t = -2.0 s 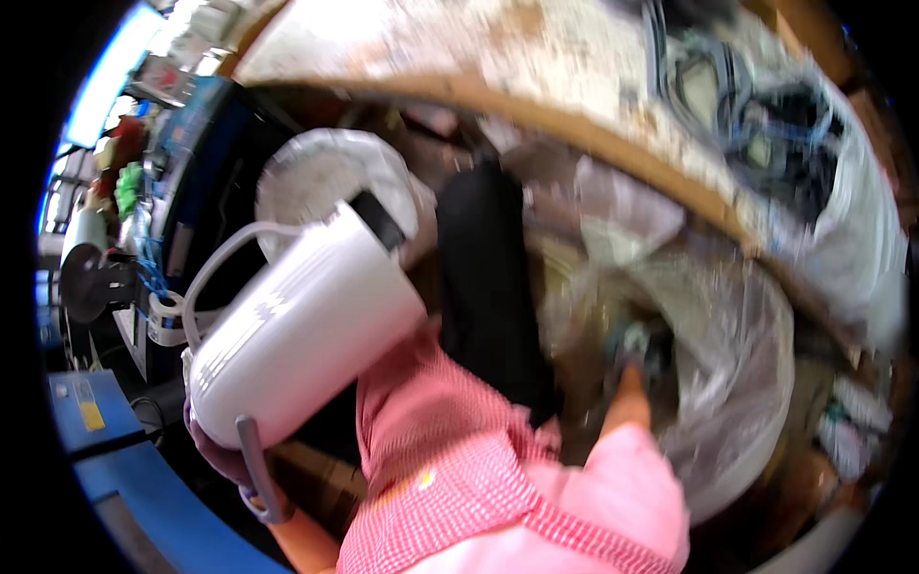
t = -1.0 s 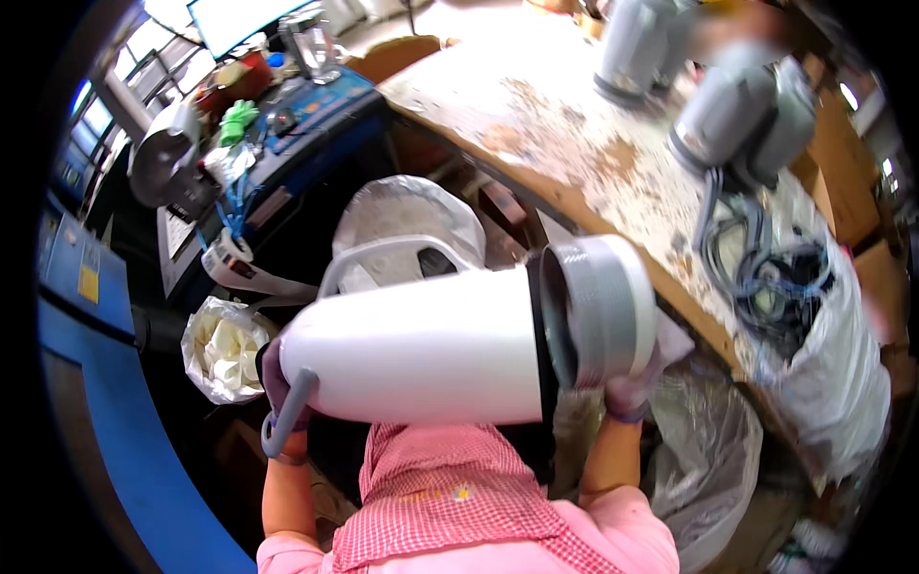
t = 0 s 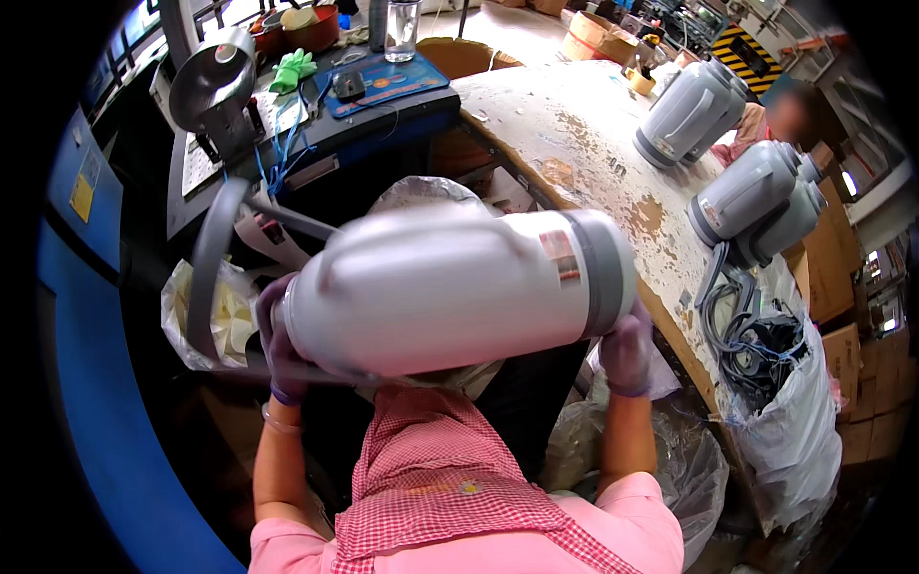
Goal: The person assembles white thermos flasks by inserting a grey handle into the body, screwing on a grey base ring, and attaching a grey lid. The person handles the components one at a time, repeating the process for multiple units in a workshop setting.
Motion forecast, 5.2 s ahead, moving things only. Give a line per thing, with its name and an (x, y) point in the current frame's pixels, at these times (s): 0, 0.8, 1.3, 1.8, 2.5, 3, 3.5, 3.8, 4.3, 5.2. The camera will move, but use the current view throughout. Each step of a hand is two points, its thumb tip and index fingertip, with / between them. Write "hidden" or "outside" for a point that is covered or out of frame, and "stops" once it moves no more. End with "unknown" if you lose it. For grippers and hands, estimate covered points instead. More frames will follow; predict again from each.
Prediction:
white thermos flask with grey handle: (445, 294) (434, 304) (434, 292) (451, 352) (746, 200) (721, 163) stops
grey thermos base ring: (603, 273) (587, 274) (577, 237) (636, 242) (686, 248) (693, 196) stops
large clear plastic bag: (675, 466) (675, 466) (675, 466) (675, 466) (675, 466) (675, 466) (632, 522) (633, 493) (667, 471) (654, 479)
left hand: (288, 327)/(290, 288) (281, 352)/(271, 301) (297, 357)/(269, 318) (253, 345)/(293, 309) (251, 355)/(277, 339) (291, 300)/(327, 291) (307, 282)/(345, 280) (272, 310)/(307, 303) (298, 297)/(337, 290) (227, 333)/(256, 312)
right hand: (620, 329)/(604, 277) (599, 282)/(568, 276) (588, 273)/(583, 246) (569, 347)/(560, 326) (723, 214)/(725, 218) (629, 387)/(645, 373) (641, 531)/(659, 523) (671, 451)/(660, 447) (759, 457)/(780, 432) (601, 446)/(606, 428)

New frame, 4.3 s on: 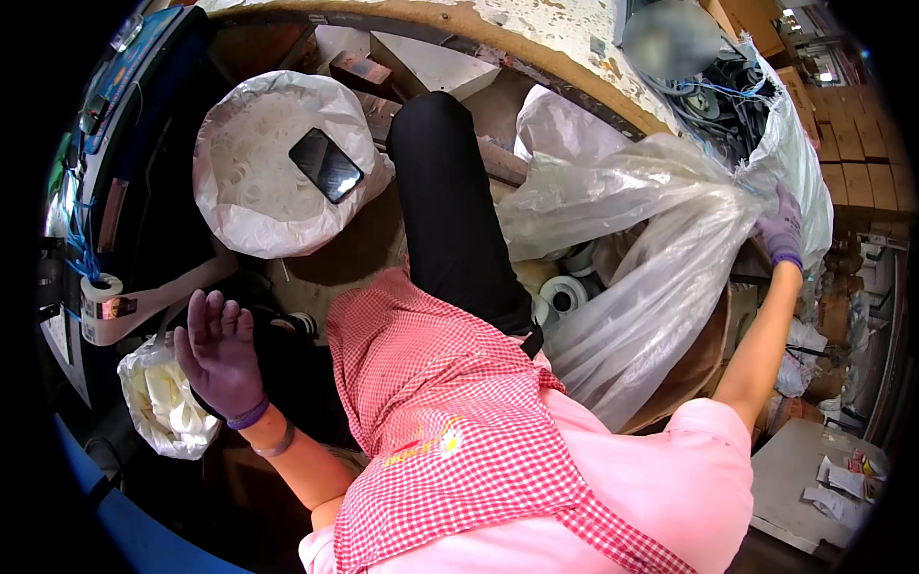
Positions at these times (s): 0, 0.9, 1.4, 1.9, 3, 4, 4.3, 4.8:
white thermos flask body: hidden hidden hidden hidden (268, 374) (305, 369) (201, 407) (219, 354)
large clear plastic bag: (661, 244) (654, 267) (667, 252) stops
thin white plastic stick: hidden hidden hidden hidden (118, 404) outside hidden hidden
left hand: (179, 337)/(197, 296) (172, 429)/(170, 384) (194, 447)/(191, 418) (206, 414)/(192, 390) (167, 443)/(147, 347) (312, 361)/(250, 236) (220, 475)/(147, 411) (259, 363)/(185, 353)
right hand: (759, 212)/(771, 180) (577, 250)/(571, 225) (366, 266)/(342, 234) (324, 341)/(307, 320) (411, 259)/(356, 257) unknown

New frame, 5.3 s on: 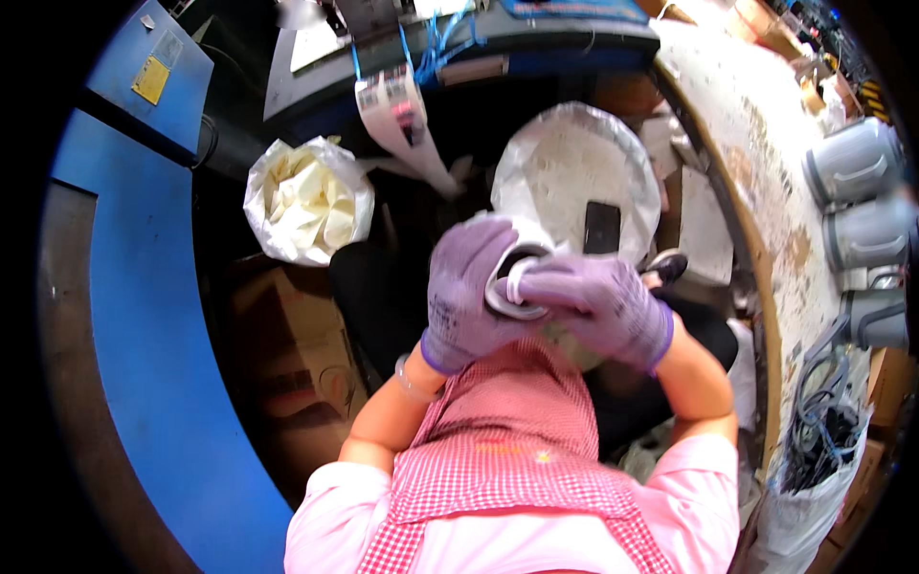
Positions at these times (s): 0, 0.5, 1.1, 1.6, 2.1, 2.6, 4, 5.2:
white thermos flask body: (517, 273) (498, 289) (502, 247) (493, 246) (491, 243) (488, 245) outside (440, 244)
small white sealing ring: (520, 280) (531, 315) hidden hidden hidden hidden hidden hidden
small printed sticker label: hidden hidden (401, 127) (450, 187) (541, 171) (533, 168) hidden hidden
left hand: (544, 296)/(518, 227) (556, 329)/(540, 263) (483, 343)/(443, 290) (480, 343)/(432, 292) (474, 343)/(424, 294) (471, 345)/(422, 296) outside (336, 361)/(311, 249)
right hand: (553, 292)/(528, 271) (557, 345)/(540, 323) (450, 147)/(437, 121) (494, 206)/(497, 196) (563, 176)/(560, 185) (555, 174)/(554, 184) (671, 105)/(686, 72) (513, 286)/(496, 154)

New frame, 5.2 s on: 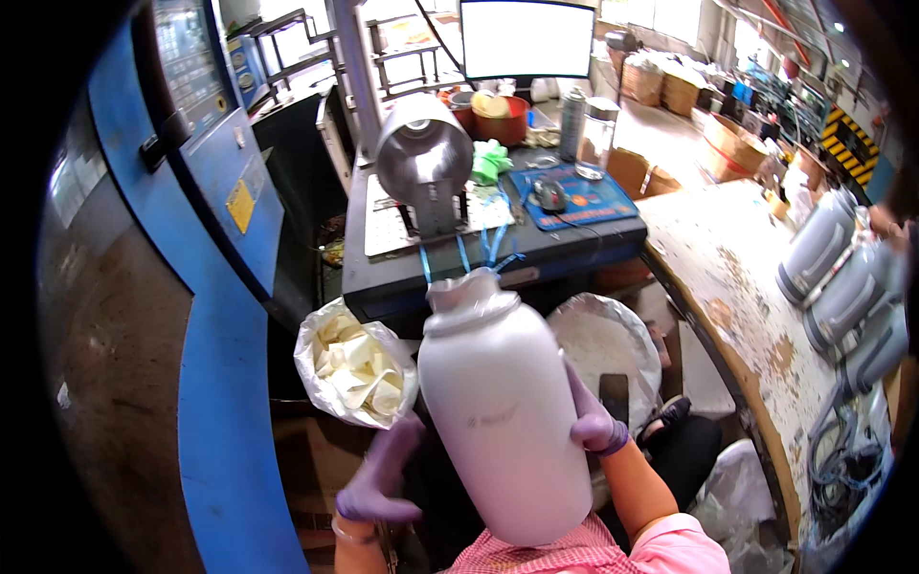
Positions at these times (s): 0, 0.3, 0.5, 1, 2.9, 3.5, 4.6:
white thermos flask body: (503, 416) (549, 484) (565, 454) (618, 472) (586, 543) (590, 553) (601, 531)
grey U-shaped handle: hidden hidden hidden (855, 412) (623, 419) (635, 432) (671, 416)
left hand: (413, 498)/(391, 411) (468, 452)/(478, 370) (473, 463)/(459, 359) (567, 481)/(561, 398) (554, 504)/(565, 475) (566, 519)/(583, 505) (557, 511)/(556, 469)
right hand: (558, 441)/(538, 351) (607, 491)/(611, 440) (790, 444)/(801, 433) (842, 443)/(847, 434) (657, 461)/(634, 469) (675, 482)/(653, 483) (709, 467)/(681, 447)

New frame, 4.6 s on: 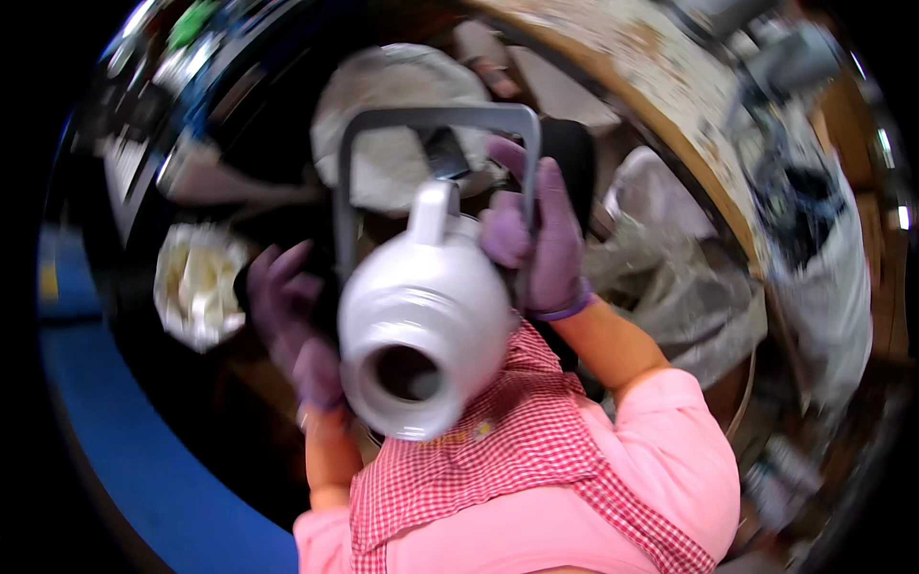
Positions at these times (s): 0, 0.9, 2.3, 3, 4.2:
white thermos flask body: (427, 323) (399, 180) (411, 222) (408, 308) (348, 265)
grey U-shaped handle: (438, 118) (166, 300) (173, 363) (289, 252) (78, 397)
grey thermos base ring: hidden (587, 370) (592, 154) (563, 312) (529, 175)
left hand: (353, 319)/(330, 264) (206, 304)/(189, 267) (216, 332)/(213, 282) (311, 289)/(314, 268) (190, 446)/(109, 306)
right hand: (554, 171)/(488, 156) (605, 365)/(608, 365) (582, 240)/(596, 155) (517, 306)/(533, 218) (478, 288)/(471, 242)

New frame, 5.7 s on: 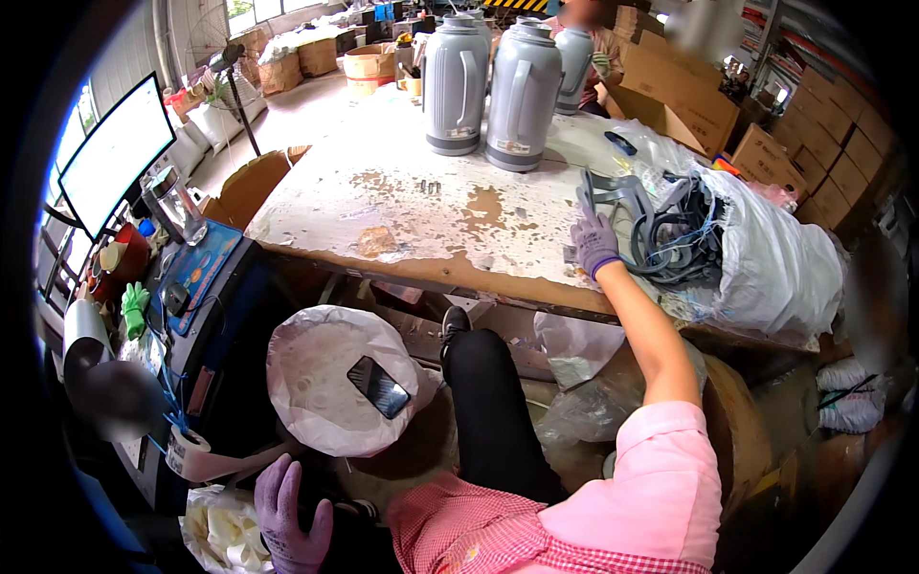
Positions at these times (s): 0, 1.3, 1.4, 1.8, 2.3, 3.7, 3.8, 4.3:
left hand: (321, 502)/(293, 465) outside outside outside outside outside outside outside
right hand: (577, 241)/(574, 229) (402, 326)/(396, 315) (402, 325)/(397, 315) (404, 327)/(398, 318) (403, 327)/(399, 318) (408, 322)/(406, 314) stops

